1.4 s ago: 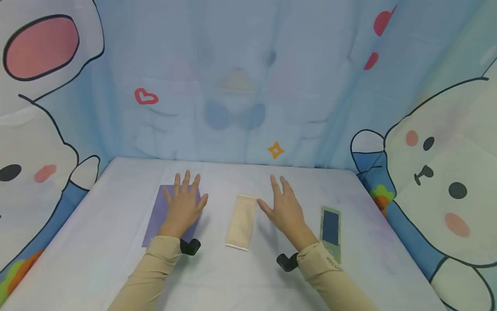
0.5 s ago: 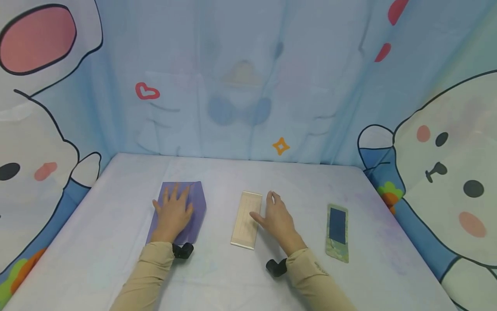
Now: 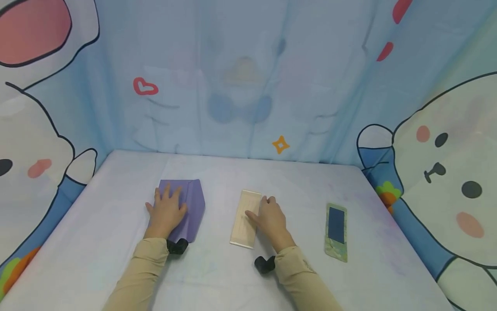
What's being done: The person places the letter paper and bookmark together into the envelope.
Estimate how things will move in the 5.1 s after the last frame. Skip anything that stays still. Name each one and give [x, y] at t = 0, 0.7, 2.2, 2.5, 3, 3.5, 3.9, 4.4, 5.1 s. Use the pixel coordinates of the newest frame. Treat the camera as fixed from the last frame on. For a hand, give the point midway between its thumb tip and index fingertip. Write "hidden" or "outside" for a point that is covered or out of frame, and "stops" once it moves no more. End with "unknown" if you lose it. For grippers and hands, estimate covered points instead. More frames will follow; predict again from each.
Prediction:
cream folded letter paper: [245, 219] [245, 218] [239, 213] [238, 212] [233, 203] [231, 201] [232, 200] [228, 203] [219, 207]
right hand: [270, 204] [264, 208] [261, 203] [260, 200] [259, 194] [256, 195] [255, 195] [249, 197] [240, 201]

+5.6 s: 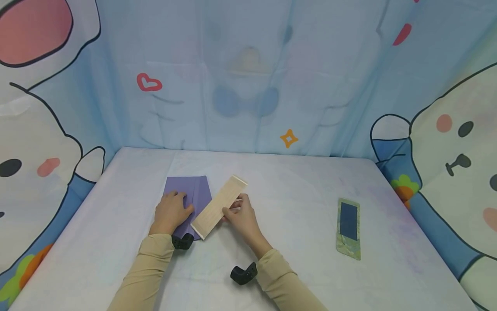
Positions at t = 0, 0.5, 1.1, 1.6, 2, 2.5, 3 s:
cream folded letter paper: [219, 207] [213, 211] [209, 208] [206, 208] [202, 209] stops
right hand: [242, 201] [236, 203] [231, 204] [226, 209] [222, 213] [221, 213] [219, 215]

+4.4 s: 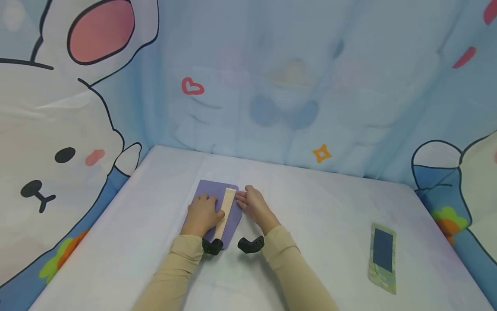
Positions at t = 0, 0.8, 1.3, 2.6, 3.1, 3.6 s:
right hand: [259, 187] [255, 185] [251, 191] [244, 217] [250, 199] [254, 181]

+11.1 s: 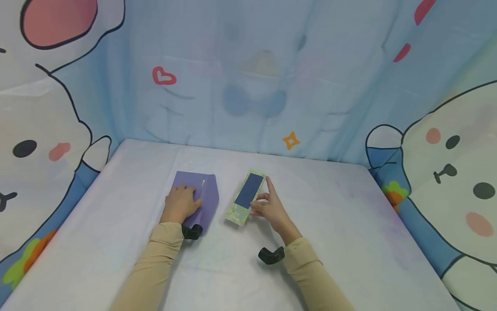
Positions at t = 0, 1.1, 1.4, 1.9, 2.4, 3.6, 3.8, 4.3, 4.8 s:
green and blue bookmark: [246, 198] [219, 199] [215, 202] [210, 203] stops
right hand: [273, 188] [245, 189] [240, 191] [234, 194] [231, 196] [228, 211] [227, 209] [226, 204] [233, 196]

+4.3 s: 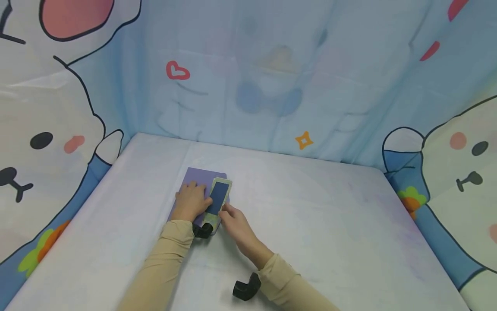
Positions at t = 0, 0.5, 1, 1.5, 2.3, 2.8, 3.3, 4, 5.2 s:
green and blue bookmark: [216, 205] [217, 202] [219, 196] [219, 196] [218, 194] [216, 199] [216, 203] [215, 203] [214, 200]
right hand: [236, 204] [244, 196] [247, 188] [244, 184] [243, 179] [243, 184] [243, 188] [240, 187] [236, 184]

